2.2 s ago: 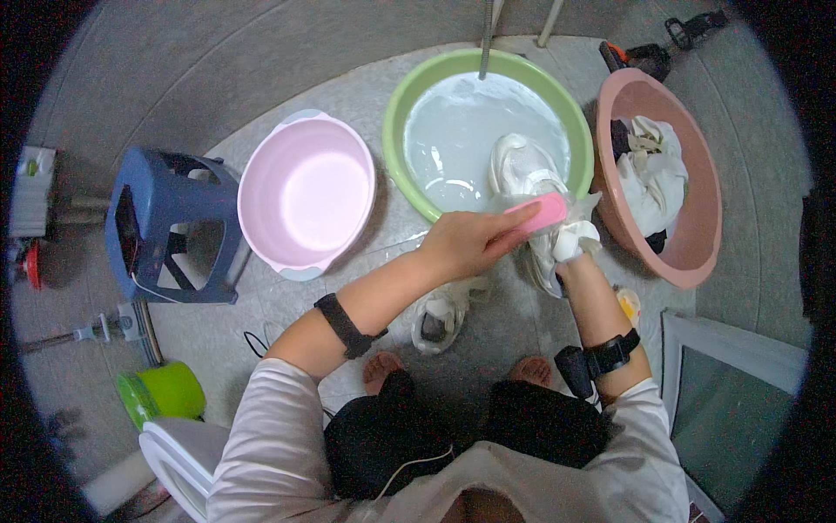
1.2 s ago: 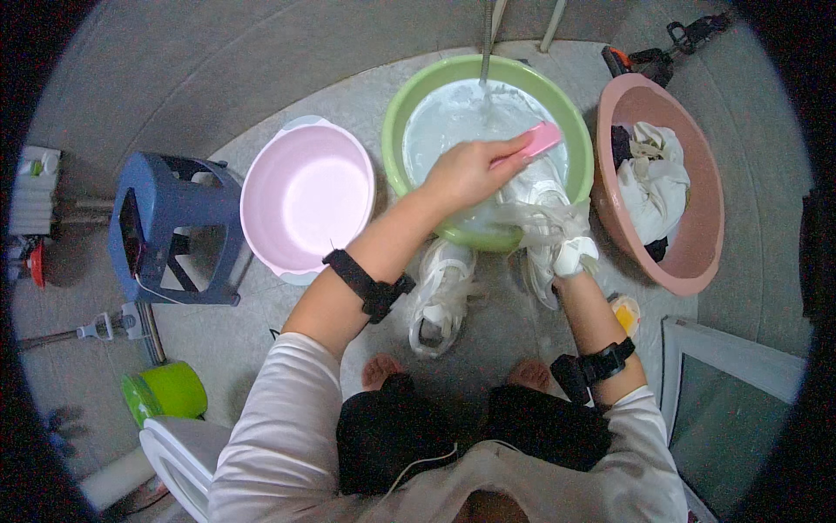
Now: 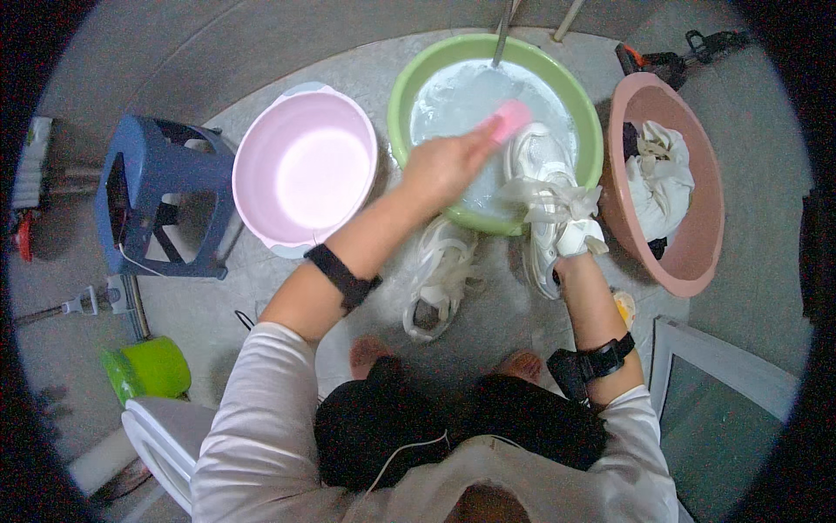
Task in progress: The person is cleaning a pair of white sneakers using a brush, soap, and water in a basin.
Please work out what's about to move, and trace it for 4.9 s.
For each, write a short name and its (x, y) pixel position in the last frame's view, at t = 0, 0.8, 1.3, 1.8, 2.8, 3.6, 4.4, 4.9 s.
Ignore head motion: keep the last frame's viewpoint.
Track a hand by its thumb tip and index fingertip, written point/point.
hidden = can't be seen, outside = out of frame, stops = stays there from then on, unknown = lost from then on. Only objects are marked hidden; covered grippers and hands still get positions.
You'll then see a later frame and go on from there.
pink scrub brush: (503, 124) (548, 165) (496, 139) (449, 119) (500, 166) (458, 176) (513, 174) (487, 114)
white sneaker: (549, 204) (547, 207) (521, 209) (534, 205) (569, 208) (559, 193) (535, 206) (513, 206)
left hand: (501, 157)/(503, 139) (519, 169)/(530, 147) (493, 161)/(492, 142) (451, 151)/(421, 110) (500, 177)/(492, 159) (456, 188)/(452, 158) (493, 199)/(506, 168) (486, 141)/(488, 120)
right hand: (563, 183)/(544, 176) (545, 175)/(526, 168) (504, 175)/(485, 168) (548, 176)/(529, 168) (573, 174)/(560, 164) (561, 142)/(551, 126) (533, 161)/(518, 156) (524, 170)/(509, 156)

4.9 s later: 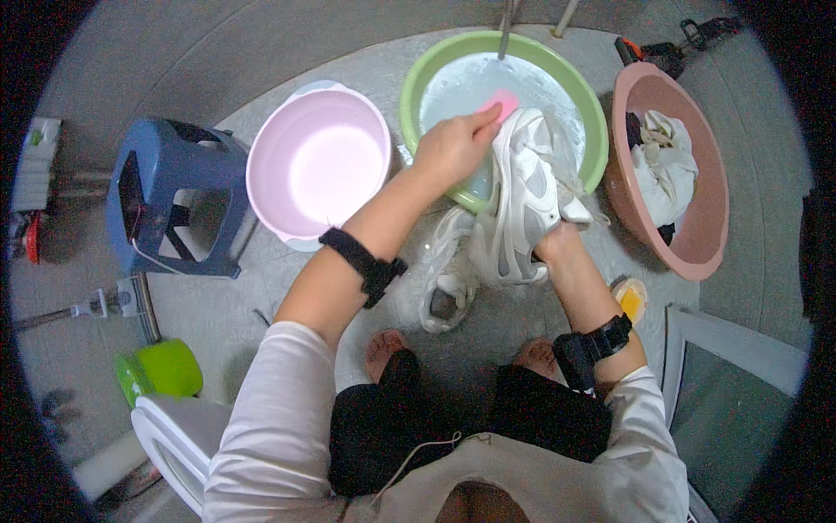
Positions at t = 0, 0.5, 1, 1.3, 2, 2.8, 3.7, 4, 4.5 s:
pink scrub brush: (496, 110) (462, 164) (483, 148) (483, 150) (494, 150) (498, 151) (478, 168) (477, 164) hidden
white sneaker: (525, 196) (557, 201) (552, 193) (549, 193) (559, 201) (557, 192) (549, 200) (555, 197) (556, 195)
left hand: (496, 135)/(498, 116) (462, 181)/(450, 150) (489, 161)/(469, 149) (491, 168)/(472, 154) (491, 169)/(479, 150) (486, 170)/(473, 152) (480, 173)/(469, 159) stops
right hand: (534, 162)/(519, 149) (580, 161)/(561, 151) (566, 164)/(552, 157) (561, 170)/(549, 167) (565, 177)/(555, 172) (542, 160)/(533, 151) (567, 180)/(551, 169) (582, 182)/(561, 167) (580, 186)/(560, 171)

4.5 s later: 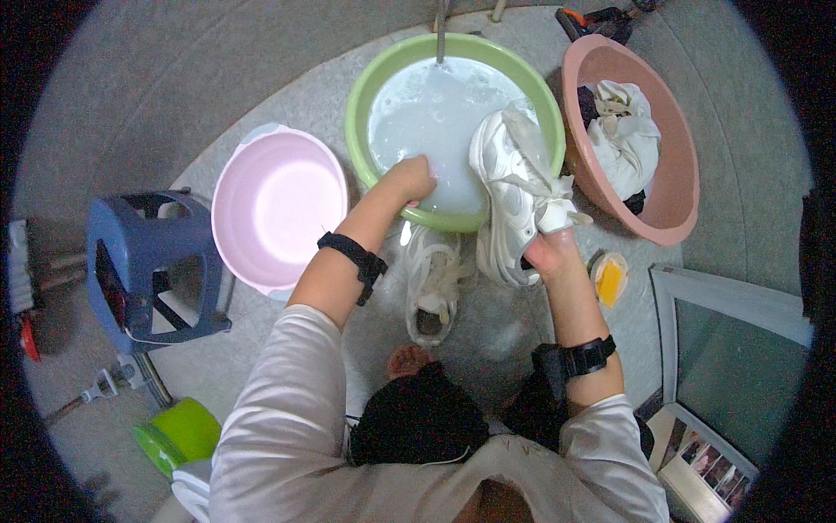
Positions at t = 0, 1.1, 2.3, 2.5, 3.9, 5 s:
pink scrub brush: hidden (477, 175) (484, 179) (494, 170) (433, 164) (492, 217)
white sneaker: (517, 195) (491, 200) (499, 204) (510, 203) (484, 202) (548, 286)
left hand: (434, 182)/(421, 174) (464, 205)/(475, 169) (483, 186)/(484, 165) (489, 193)/(493, 172) (439, 185)/(422, 171) (490, 234)/(487, 213)
right hand: (540, 181)/(518, 170) (502, 177)/(482, 166) (523, 184)/(494, 171) (536, 176)/(507, 162) (517, 201)/(498, 190) (596, 270)/(608, 257)

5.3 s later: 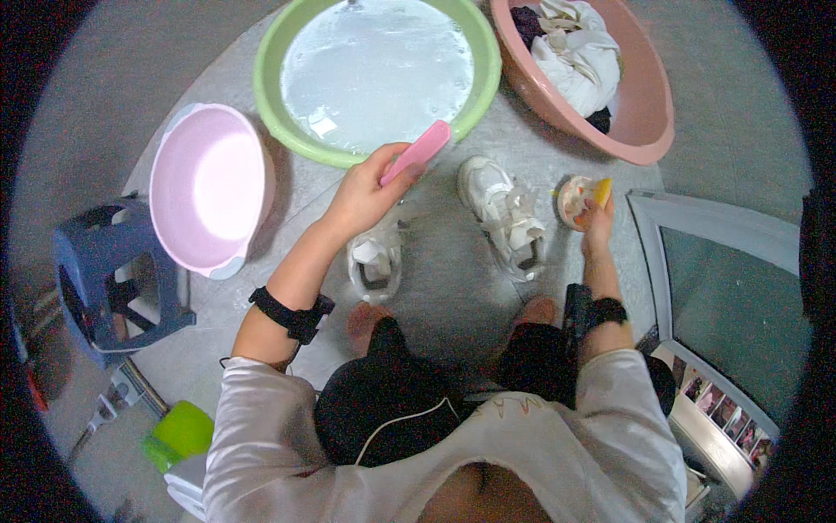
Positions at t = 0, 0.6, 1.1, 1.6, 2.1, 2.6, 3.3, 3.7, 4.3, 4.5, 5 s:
pink scrub brush: (417, 153) (472, 186) (419, 149) (421, 136) (415, 140) (413, 118) (457, 162) (419, 147) (418, 110) (437, 161) (453, 132)
white sneaker: (503, 217) (503, 217) (503, 217) (503, 217) (503, 217) (508, 214) (504, 190) (452, 176) (447, 182) (453, 167) (462, 167)
yellow soap bar: (602, 194) (474, 160) (458, 179) (567, 198) (575, 206) (580, 214) stops
left hand: (420, 170)/(417, 146) (455, 202)/(465, 166) (412, 185)/(418, 145) (418, 152)/(416, 113) (419, 148)/(415, 112) (407, 140)/(398, 105) (449, 189)/(457, 142) (418, 152)/(409, 108) (416, 130)/(409, 86) (426, 148)/(421, 102) (439, 167)/(439, 123)
right hand: (587, 189)/(589, 179) (515, 121)/(473, 108) (502, 131)/(449, 124) (590, 184)/(576, 165) (588, 214)/(572, 213) (511, 208)/(510, 204) (503, 151)/(497, 136) (470, 135)/(450, 120) (480, 136)/(451, 120) (499, 141)/(463, 122) (493, 139)/(460, 123)

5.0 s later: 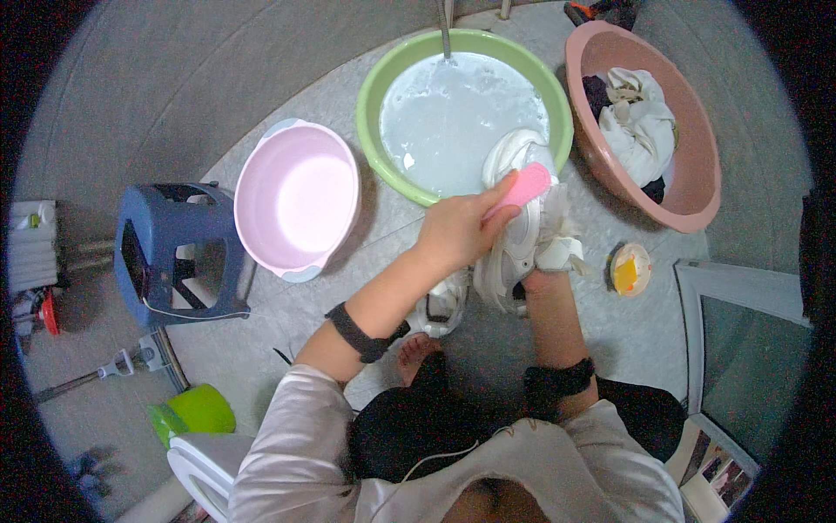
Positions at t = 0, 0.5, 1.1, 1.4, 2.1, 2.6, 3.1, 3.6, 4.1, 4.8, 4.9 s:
pink scrub brush: (520, 191) (529, 239) (465, 140) (484, 160) (549, 209) (449, 152) (519, 181) (500, 192) (498, 154) (489, 156) (482, 164)
white sneaker: (524, 222) (518, 211) (548, 220) (555, 225) (540, 225) (538, 232) (521, 230) (515, 227) (523, 218) (511, 229) (508, 233)
left hand: (505, 220)/(509, 182) (519, 253)/(531, 217) (460, 146)/(455, 121) (484, 176)/(484, 155) (533, 236)/(537, 202) (448, 163)/(444, 148) (504, 205)/(504, 173) (487, 214)/(488, 183) (481, 191)/(480, 158) (481, 179)/(483, 157) (485, 171)/(485, 148)
right hand: (551, 200)/(525, 184) (553, 192)/(525, 180) (567, 184)/(551, 168) (582, 195)/(566, 180) (563, 199)/(543, 187) (568, 207)/(551, 186) (545, 205)/(523, 189) (530, 200)/(515, 192) (535, 181)/(526, 163) (538, 198)/(519, 184) (538, 200)/(519, 186)

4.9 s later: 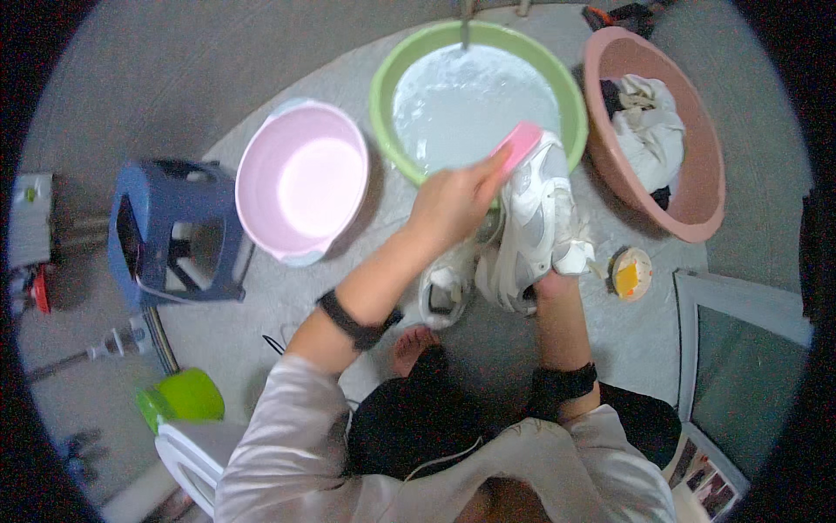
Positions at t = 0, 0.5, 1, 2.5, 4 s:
pink scrub brush: (515, 150) (502, 143) (514, 131) (548, 210) (476, 140)
white sneaker: (536, 222) (532, 220) (517, 223) (562, 201) (557, 178)
left hand: (518, 157)/(518, 135) (494, 153)/(493, 136) (510, 139)/(503, 131) (532, 235)/(546, 213) (473, 169)/(472, 135)
right hand: (564, 195)/(544, 178) (551, 198)/(532, 186) (547, 210)/(517, 193) (594, 188)/(573, 168) (579, 174)/(555, 155)

